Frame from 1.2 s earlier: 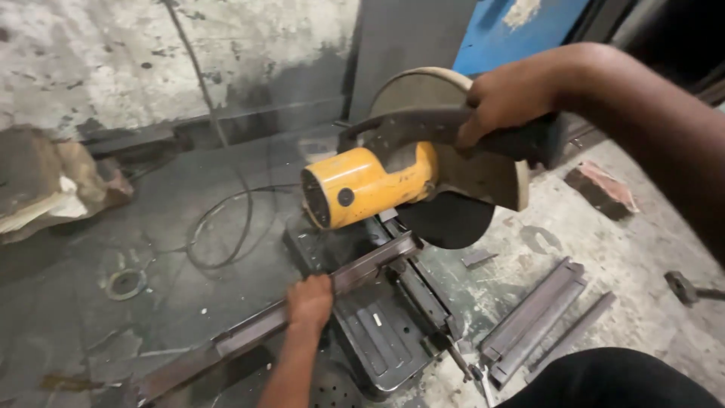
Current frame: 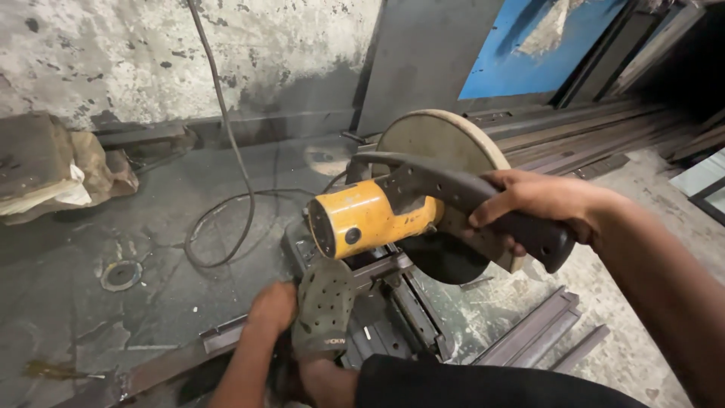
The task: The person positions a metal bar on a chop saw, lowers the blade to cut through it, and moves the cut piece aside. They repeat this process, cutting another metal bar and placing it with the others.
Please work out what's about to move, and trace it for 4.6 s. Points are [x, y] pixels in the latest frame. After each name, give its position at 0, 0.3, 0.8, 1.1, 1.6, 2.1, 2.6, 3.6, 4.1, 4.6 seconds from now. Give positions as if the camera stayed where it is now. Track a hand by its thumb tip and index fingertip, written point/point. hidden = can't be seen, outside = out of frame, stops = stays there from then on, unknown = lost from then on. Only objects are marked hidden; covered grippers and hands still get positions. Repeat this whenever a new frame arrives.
right hand: [469, 220]/[455, 198] [470, 223]/[460, 205] [467, 227]/[456, 206] [470, 233]/[462, 214] [469, 231]/[465, 217] [470, 237]/[468, 219] [474, 244]/[469, 222] [469, 252]/[467, 231] [469, 258]/[467, 237] [471, 261]/[462, 239]

